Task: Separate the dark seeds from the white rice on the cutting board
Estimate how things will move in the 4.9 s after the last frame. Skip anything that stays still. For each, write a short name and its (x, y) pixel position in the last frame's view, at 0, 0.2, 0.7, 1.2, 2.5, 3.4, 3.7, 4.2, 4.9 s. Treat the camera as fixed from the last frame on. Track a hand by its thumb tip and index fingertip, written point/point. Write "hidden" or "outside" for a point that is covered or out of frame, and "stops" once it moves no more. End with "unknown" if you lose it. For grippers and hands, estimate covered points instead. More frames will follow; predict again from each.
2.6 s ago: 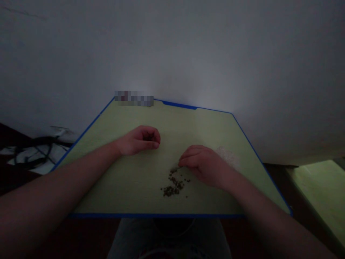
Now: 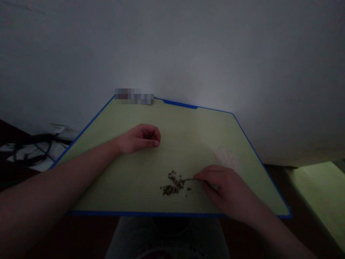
clear plastic scraper: (191, 180) (192, 180) (190, 182) (193, 189) (189, 193) (186, 196) (205, 190) (182, 196) (182, 202)
right hand: (204, 182)/(192, 182) (206, 183)/(192, 182) (204, 187)/(190, 186) (206, 191)/(192, 190) (204, 197)/(187, 196) (201, 199)/(184, 196) (214, 189)/(202, 185) (191, 195)/(179, 195) (194, 199)/(181, 201)

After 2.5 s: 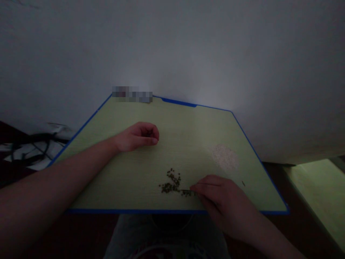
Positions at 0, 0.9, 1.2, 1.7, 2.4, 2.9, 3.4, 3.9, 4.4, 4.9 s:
clear plastic scraper: (188, 191) (185, 194) (203, 187) (180, 194) (181, 200) (175, 199) (183, 205) (199, 170) (216, 164) (191, 186)
right hand: (203, 194)/(186, 193) (200, 196)/(183, 194) (212, 186)/(201, 182) (190, 192)/(178, 193) (192, 197)/(180, 198) (186, 198)/(177, 203) (194, 204)/(182, 206) (205, 174)/(198, 167) (219, 165)/(215, 156) (200, 192)/(190, 187)

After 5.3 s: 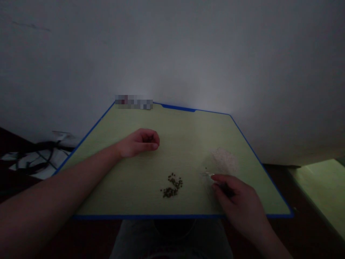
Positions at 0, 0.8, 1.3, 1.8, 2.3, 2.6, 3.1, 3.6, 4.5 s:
clear plastic scraper: (210, 179) (208, 168) (205, 180) (202, 174) (189, 174) (196, 178) (188, 178) (188, 177) (196, 169)
right hand: (215, 183)/(209, 179) (215, 169)/(209, 161) (213, 177)/(207, 168) (211, 176)/(204, 167) (198, 175)/(189, 166) (203, 179)/(194, 172) (197, 178)/(187, 173) (197, 177)/(187, 172) (203, 170)/(195, 163)

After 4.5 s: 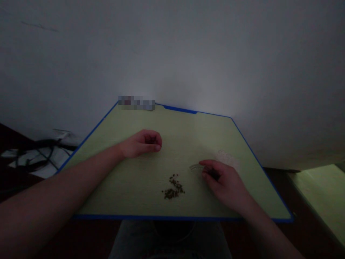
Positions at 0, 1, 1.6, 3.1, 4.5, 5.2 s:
clear plastic scraper: (198, 170) (185, 174) (200, 167) (188, 182) (194, 195) (199, 190)
right hand: (204, 172)/(196, 165) (192, 175)/(184, 168) (204, 163)/(199, 155) (196, 183)/(186, 177) (204, 194)/(193, 189) (209, 192)/(198, 185)

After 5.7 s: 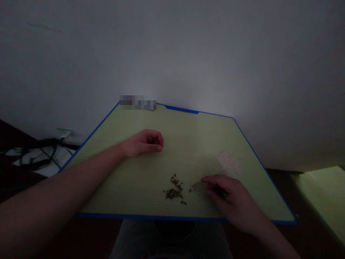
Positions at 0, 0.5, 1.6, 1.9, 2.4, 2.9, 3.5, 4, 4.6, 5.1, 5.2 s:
clear plastic scraper: (200, 189) (195, 193) (189, 195) (183, 201) (183, 207) (181, 199) (189, 210) (192, 192) (201, 190) (197, 189) (203, 184)
right hand: (210, 190)/(200, 183) (205, 193)/(195, 187) (200, 195)/(188, 190) (194, 198)/(181, 196) (194, 205)/(179, 202) (191, 199)/(177, 197) (201, 207)/(187, 205) (201, 193)/(191, 185) (209, 191)/(201, 182) (206, 191)/(198, 183) (209, 187)/(203, 178)

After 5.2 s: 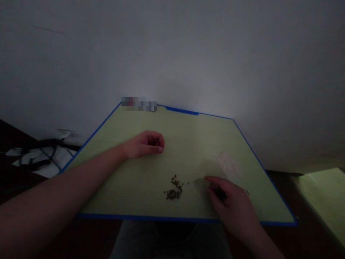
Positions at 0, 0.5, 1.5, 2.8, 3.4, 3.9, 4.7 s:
clear plastic scraper: (203, 185) (202, 177) (191, 188) (206, 172) (191, 186) (193, 198) (195, 183)
right hand: (209, 188)/(203, 180) (210, 179)/(202, 171) (201, 189)/(192, 182) (212, 173)/(206, 166) (199, 184)/(190, 179) (203, 194)/(191, 190) (204, 183)/(194, 178)

